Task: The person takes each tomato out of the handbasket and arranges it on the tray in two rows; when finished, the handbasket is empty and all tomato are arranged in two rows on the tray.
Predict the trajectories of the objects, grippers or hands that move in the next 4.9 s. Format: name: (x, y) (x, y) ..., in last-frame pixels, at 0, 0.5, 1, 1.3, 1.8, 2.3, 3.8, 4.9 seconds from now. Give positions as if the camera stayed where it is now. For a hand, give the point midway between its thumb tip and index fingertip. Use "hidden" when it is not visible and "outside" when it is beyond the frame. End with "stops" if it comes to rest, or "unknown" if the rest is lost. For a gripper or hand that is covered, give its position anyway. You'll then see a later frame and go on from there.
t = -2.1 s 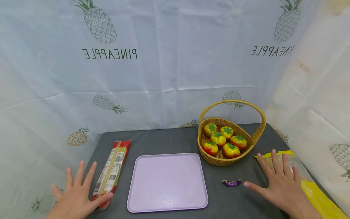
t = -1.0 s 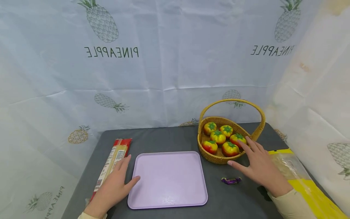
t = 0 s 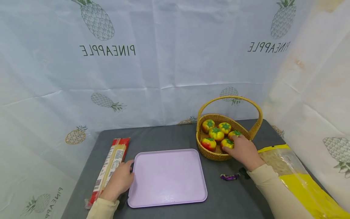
yellow-red tomato: (227, 145) (228, 145) (231, 140) (226, 138) (195, 139) (164, 150) (147, 164) (146, 163)
right hand: (228, 146) (228, 146) (232, 141) (227, 139) (195, 141) (163, 152) (144, 167) (146, 162)

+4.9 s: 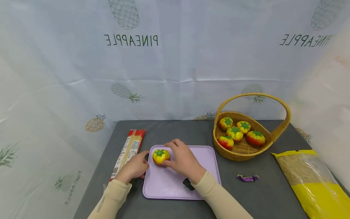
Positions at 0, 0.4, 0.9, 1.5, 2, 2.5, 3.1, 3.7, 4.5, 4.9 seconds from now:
yellow-red tomato: (235, 134) (235, 134) (235, 134) (235, 133) (234, 133) (235, 132) (234, 132) (202, 144) (186, 156) (183, 158)
right hand: (163, 156) (194, 149) (237, 134) (235, 132) (235, 134) (236, 134) (235, 133) (203, 146) (186, 158) (183, 160)

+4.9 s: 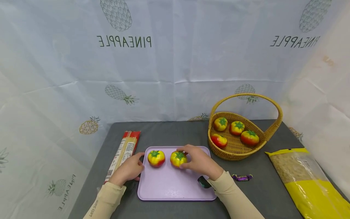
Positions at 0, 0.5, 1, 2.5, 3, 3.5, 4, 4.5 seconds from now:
right hand: (178, 161) (177, 160) (177, 160) (220, 134) (221, 136) (220, 138) (221, 137) (219, 134)

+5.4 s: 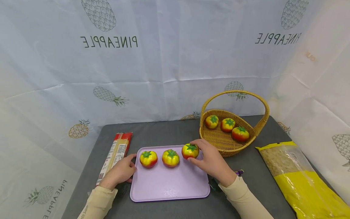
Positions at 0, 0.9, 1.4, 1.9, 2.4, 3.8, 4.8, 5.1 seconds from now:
right hand: (189, 154) (189, 158) (188, 159) (188, 158) (188, 158) (220, 140) (235, 131) (237, 133)

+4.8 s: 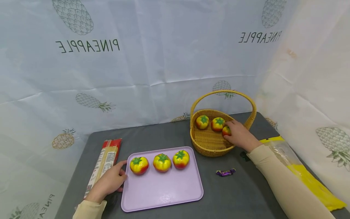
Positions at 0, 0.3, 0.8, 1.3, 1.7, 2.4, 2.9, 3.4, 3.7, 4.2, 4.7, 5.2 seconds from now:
yellow-red tomato: (228, 131) (227, 132) (227, 133) (213, 132) (186, 145) (146, 177) (136, 187) stops
right hand: (225, 130) (227, 132) (226, 133) (211, 133) (183, 147) (142, 181) (132, 191) (130, 193) (130, 192) (129, 194) (129, 192) (132, 189)

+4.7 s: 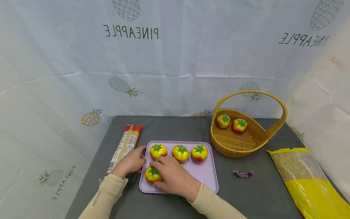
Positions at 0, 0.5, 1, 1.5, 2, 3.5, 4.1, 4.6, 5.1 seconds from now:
yellow-red tomato: (239, 126) (239, 126) (239, 126) (239, 126) (240, 125) (237, 126) (232, 130) (208, 146) (184, 166)
right hand: (150, 176) (153, 173) (179, 158) (234, 133) (241, 126) (237, 127) (232, 131) (209, 149) (185, 168)

